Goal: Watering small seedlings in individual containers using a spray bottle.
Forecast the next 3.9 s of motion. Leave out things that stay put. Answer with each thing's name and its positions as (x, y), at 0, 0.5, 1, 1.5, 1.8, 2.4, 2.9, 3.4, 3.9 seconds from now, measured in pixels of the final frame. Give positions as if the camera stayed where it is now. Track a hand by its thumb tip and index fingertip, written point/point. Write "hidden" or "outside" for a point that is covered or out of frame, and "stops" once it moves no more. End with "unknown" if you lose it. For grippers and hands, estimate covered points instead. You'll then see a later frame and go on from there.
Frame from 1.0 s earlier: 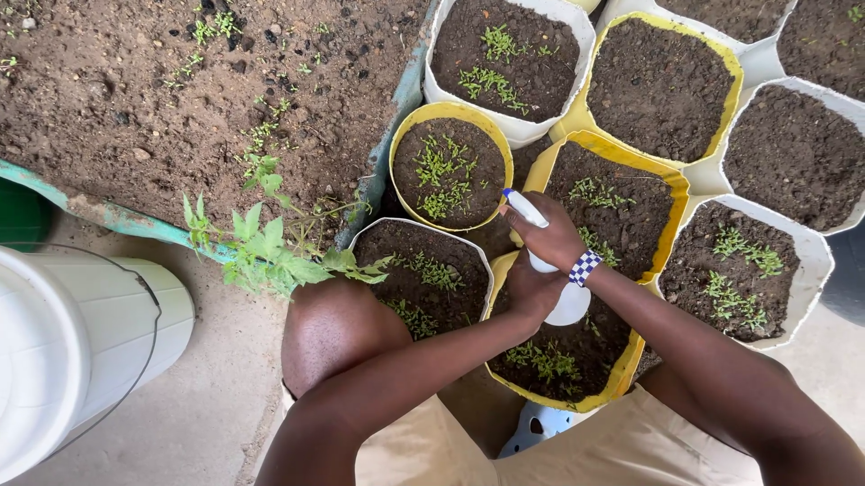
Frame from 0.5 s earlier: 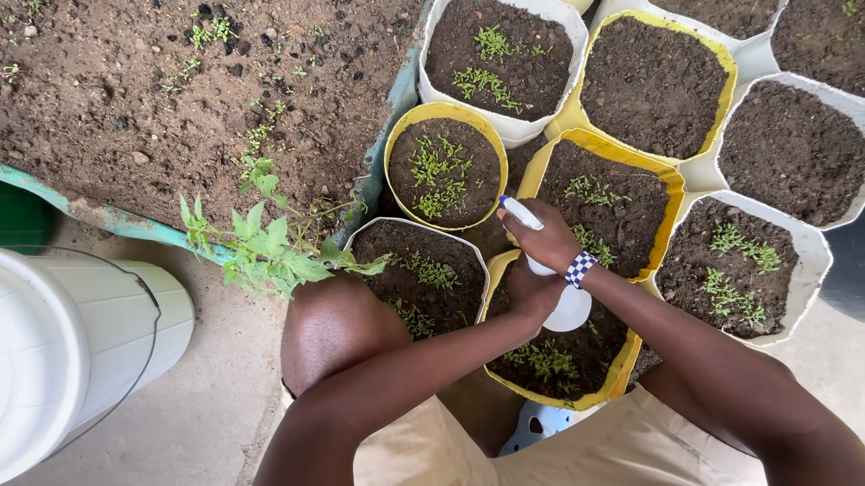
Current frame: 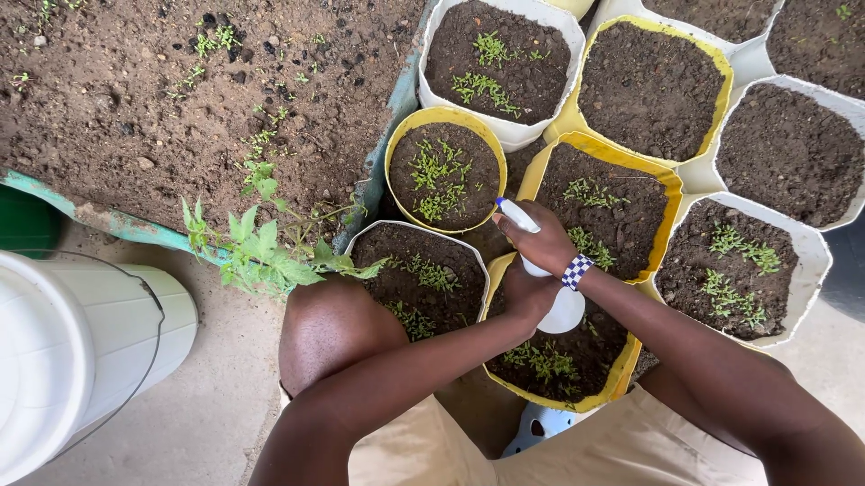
white spray bottle with blue nozzle: (546, 275) (545, 275) (545, 274) (549, 270) (563, 228) (588, 225) (584, 224) (581, 227) (592, 229)
left hand: (571, 273)/(549, 253) (568, 274)/(546, 254) (568, 275)/(543, 253) (575, 269)/(546, 247) (547, 242)/(547, 213) (555, 168)/(555, 152) (551, 150)/(529, 185) (585, 289)/(572, 238) (575, 283)/(557, 254)
right hand: (495, 219)/(507, 220) (495, 222)/(507, 211) (497, 220)/(499, 223) (502, 213)/(504, 217) (563, 184)/(545, 186) (572, 188)/(560, 215) (563, 187)/(554, 213) (537, 185)/(537, 182) (546, 188)/(543, 183)

